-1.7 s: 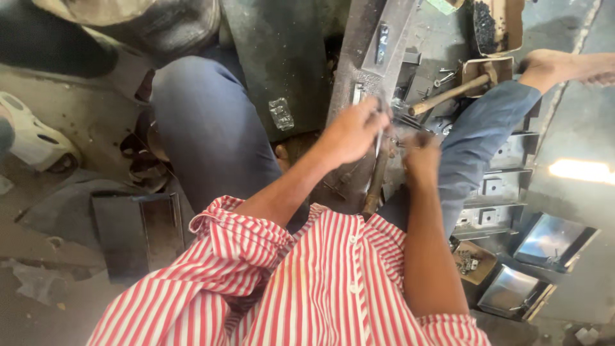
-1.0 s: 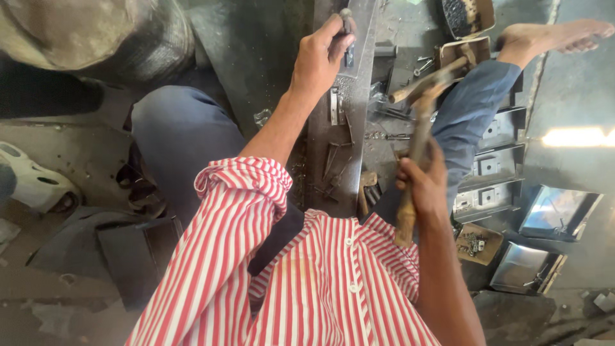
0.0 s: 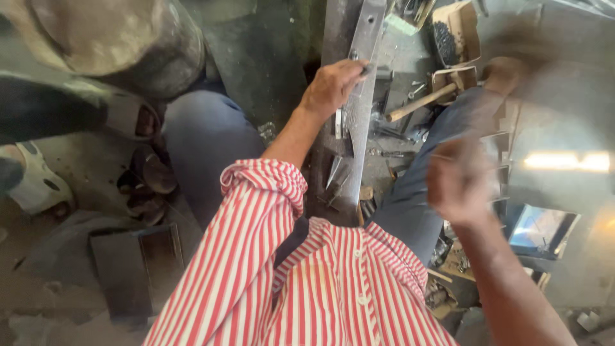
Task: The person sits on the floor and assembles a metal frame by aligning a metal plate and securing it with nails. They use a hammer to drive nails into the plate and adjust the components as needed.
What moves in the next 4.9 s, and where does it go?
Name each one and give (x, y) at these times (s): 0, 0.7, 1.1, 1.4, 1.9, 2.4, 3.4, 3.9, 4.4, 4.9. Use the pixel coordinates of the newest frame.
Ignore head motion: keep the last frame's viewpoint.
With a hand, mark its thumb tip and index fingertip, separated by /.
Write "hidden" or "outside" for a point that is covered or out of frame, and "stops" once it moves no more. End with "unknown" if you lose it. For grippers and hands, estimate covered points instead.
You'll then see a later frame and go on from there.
wooden-handled hammer: (485, 115) (398, 128) (390, 122) (398, 157) (348, 230) (345, 234) (349, 220) stops
slim steel punch: (363, 69) (359, 71) (353, 61) (334, 54) (349, 60) (313, 62) (296, 84) (305, 86) (297, 81) (302, 25)
small metal latch plate: (354, 58) (354, 58) (354, 58) (354, 58) (355, 67) (327, 97) (317, 104) (323, 98) stops
small metal latch plate: (338, 124) (338, 124) (338, 124) (338, 124) (338, 124) (338, 124) (338, 124) (338, 124) (335, 127) (348, 103)
left hand: (358, 74)/(362, 64) (361, 74)/(363, 67) (356, 69)/(356, 60) (343, 54)/(343, 49) (357, 71)/(349, 53) (329, 71)/(319, 77) (312, 84)/(300, 99) (320, 92)/(305, 97) (316, 83)/(300, 85) (319, 39)/(306, 35)
right hand: (427, 166)/(428, 162) (391, 151)/(396, 155) (386, 146)/(397, 145) (392, 183)/(403, 181) (379, 257)/(386, 238) (373, 252)/(378, 228) (373, 118)/(380, 103) (352, 84)/(355, 57) (337, 122)/(341, 105) (355, 88)/(360, 82)

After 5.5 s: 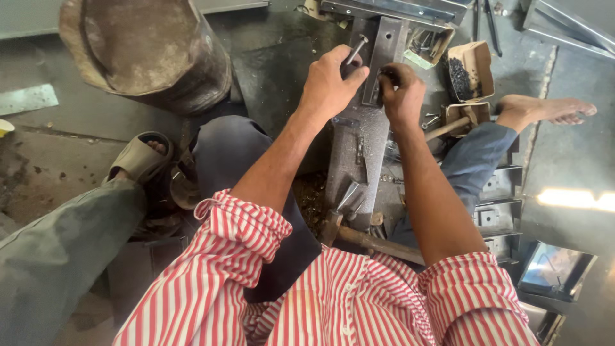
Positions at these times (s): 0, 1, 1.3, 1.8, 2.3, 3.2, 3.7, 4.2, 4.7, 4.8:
wooden-handled hammer: (368, 242) (364, 247) (384, 226) (442, 156) (446, 144) (405, 142) (409, 151) (390, 250) (394, 247) (395, 249)
slim steel punch: (355, 53) (376, 71) (370, 76) (378, 85) (386, 81) (364, 79) (359, 56) (373, 63) (314, 140) (318, 136)
small metal latch plate: (381, 88) (376, 86) (376, 86) (376, 86) (376, 86) (376, 86) (376, 86) (355, 118) (338, 143) (344, 144)
left hand: (365, 71)/(354, 65) (382, 82)/(380, 76) (376, 84)/(368, 82) (380, 103)/(383, 98) (378, 86)/(382, 74) (372, 78)/(373, 71) (370, 64)/(368, 61) (380, 71)/(373, 67) (332, 141)/(324, 144) (338, 141)/(325, 142)
right hand: (383, 79)/(387, 70) (381, 267)/(397, 257) (390, 247)/(397, 236) (429, 191)/(428, 179) (438, 167)/(441, 159) (395, 148)/(401, 149) (400, 161)/(405, 166) (391, 274)/(394, 270) stops

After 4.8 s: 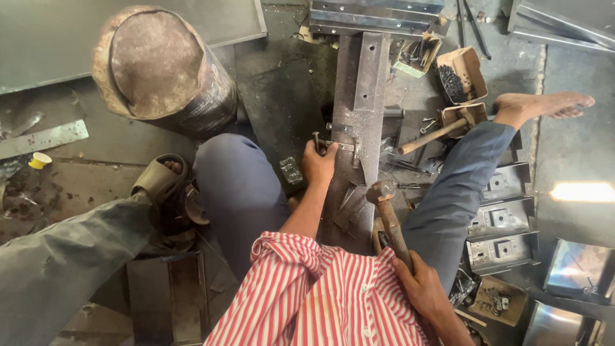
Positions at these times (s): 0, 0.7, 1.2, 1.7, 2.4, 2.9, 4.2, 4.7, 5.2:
wooden-handled hammer: (395, 238) (391, 240) (397, 240) (398, 242) (403, 236) (466, 163) (400, 142) (409, 186) (402, 221)
slim steel punch: (317, 142) (362, 162) (359, 80) (353, 77) (357, 80) (365, 96) (353, 86) (360, 81) (347, 91)
small metal latch plate: (357, 154) (361, 121) (365, 93) (362, 93) (362, 85) (362, 85) (362, 85) (365, 83) (356, 123)
left hand: (335, 145)/(324, 148) (363, 168)/(359, 165) (365, 82)/(361, 78) (361, 83)/(356, 78) (366, 84)/(362, 81) (369, 102)/(369, 91) (360, 88)/(360, 80) (377, 88)/(366, 80) (356, 105)/(355, 104)
right hand: (397, 260)/(401, 260) (407, 187)/(407, 187) (400, 267)/(405, 261) (398, 261)/(402, 261) (400, 255)/(405, 260) (441, 203)/(437, 205) (393, 153)/(401, 163) (404, 200)/(406, 205) (398, 237)/(398, 249)

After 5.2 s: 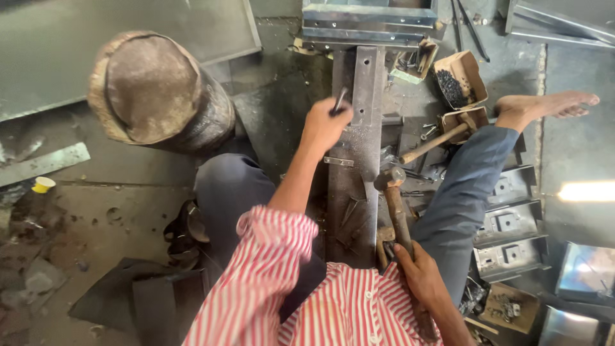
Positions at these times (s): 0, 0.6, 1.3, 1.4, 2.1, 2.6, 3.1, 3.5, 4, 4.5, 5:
wooden-handled hammer: (402, 231) (402, 231) (444, 237) (448, 239) (444, 247) (443, 244) (480, 191) (453, 160) (433, 179) (399, 159) (406, 236)
slim steel punch: (339, 101) (318, 169) (334, 139) (337, 134) (355, 99) (364, 95) (371, 113) (373, 114) (366, 104) (351, 102) (360, 96)
small metal latch plate: (349, 134) (343, 174) (348, 181) stops
small metal latch plate: hidden hidden hidden hidden (375, 113) (368, 103) (368, 103) (368, 103) (368, 103) (368, 103) (362, 127)
left hand: (349, 115)/(348, 113) (336, 173)/(321, 170) (375, 199)/(376, 198) (384, 195)/(386, 191) (368, 111)/(358, 106) (372, 100)/(369, 97) (372, 117)/(373, 108) (372, 114)/(374, 102) (374, 109)/(369, 106) (359, 105)/(358, 98) (372, 102)/(357, 95)
right hand: (398, 248)/(399, 259) (398, 241)/(400, 253) (434, 243)/(434, 258) (440, 245)/(438, 257) (436, 251)/(435, 262) (435, 249)/(437, 262) (467, 229)/(462, 223) (448, 182)/(449, 193) (420, 200)/(425, 193) (395, 170)/(404, 174) (405, 253)/(411, 252)

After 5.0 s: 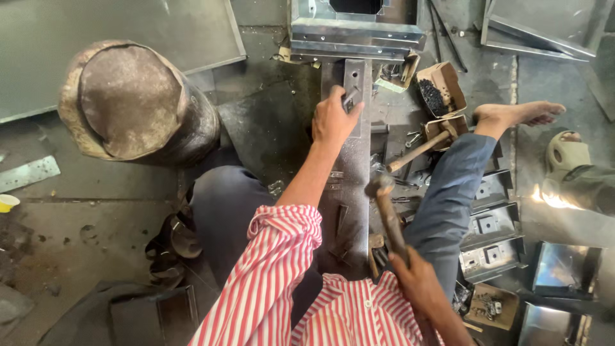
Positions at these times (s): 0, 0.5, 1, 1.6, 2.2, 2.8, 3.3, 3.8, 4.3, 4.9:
wooden-handled hammer: (395, 235) (402, 239) (404, 239) (418, 233) (435, 238) (429, 240) (438, 242) (391, 227) (403, 222) (391, 223)
slim steel punch: (349, 98) (328, 131) (319, 183) (336, 204) (359, 233) stops
tapered steel punch: (341, 217) (341, 217) (341, 217) (359, 208) (327, 184) (328, 183) (339, 189) (341, 192) (300, 183) (313, 183)
small metal latch plate: (355, 130) (349, 147) (336, 184) (342, 191) (342, 191) (342, 191) (342, 191) (342, 191) (342, 191) (333, 195)
left hand: (360, 104)/(345, 97) (338, 138)/(329, 126) (332, 183)/(316, 183) (361, 216)/(346, 205) (337, 184)/(331, 174) (336, 183)/(333, 175) (341, 192)/(339, 176) (347, 192)/(343, 177) (315, 176)/(308, 174) (327, 185)/(324, 187)
right hand: (395, 253)/(399, 251) (398, 252)/(396, 257) (399, 248)/(400, 259) (405, 225)/(399, 223) (420, 240)/(422, 235) (416, 265)/(420, 266) (426, 266)/(424, 255) (419, 253)/(421, 249) (416, 251)/(422, 250) (404, 243)/(410, 232)

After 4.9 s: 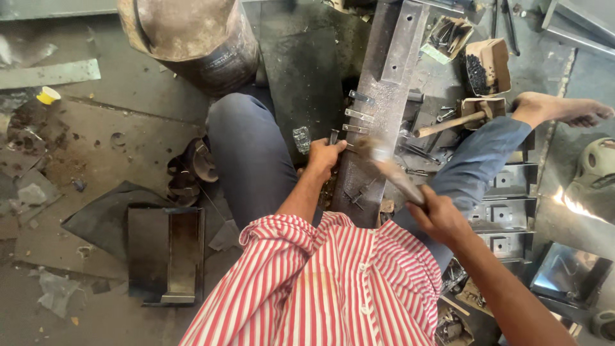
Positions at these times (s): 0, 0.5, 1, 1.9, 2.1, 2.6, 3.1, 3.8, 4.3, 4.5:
wooden-handled hammer: (404, 185) (415, 190) (413, 189) (425, 155) (459, 174) (411, 180) (427, 171) (412, 189) stops
tapered steel punch: (333, 137) (327, 121) (346, 121) (363, 135) (361, 131) (341, 112) (337, 131) (342, 133) (354, 156) (335, 119)
small metal latch plate: (356, 129) (356, 129) (356, 129) (356, 129) (356, 129) (356, 129) (360, 136) (363, 137) (374, 161) (372, 166)
small metal latch plate: (353, 148) (360, 151) (360, 151) (360, 151) (360, 151) (360, 151) (360, 151) (360, 151) (374, 167) (369, 172)
left hand: (346, 143)/(343, 146) (336, 123)/(332, 118) (357, 125)/(358, 119) (367, 134)/(363, 118) (368, 134)/(363, 120) (348, 119)/(344, 112) (349, 132)/(342, 134) (354, 138)/(346, 134) (361, 160)/(354, 152) (342, 123)/(338, 116)
right hand: (412, 205)/(421, 197) (420, 213)/(429, 213) (417, 213)/(425, 214) (429, 195)/(434, 190) (434, 200)/(436, 196) (414, 208)/(418, 209) (419, 199)/(420, 195) (414, 214)/(420, 218) stops

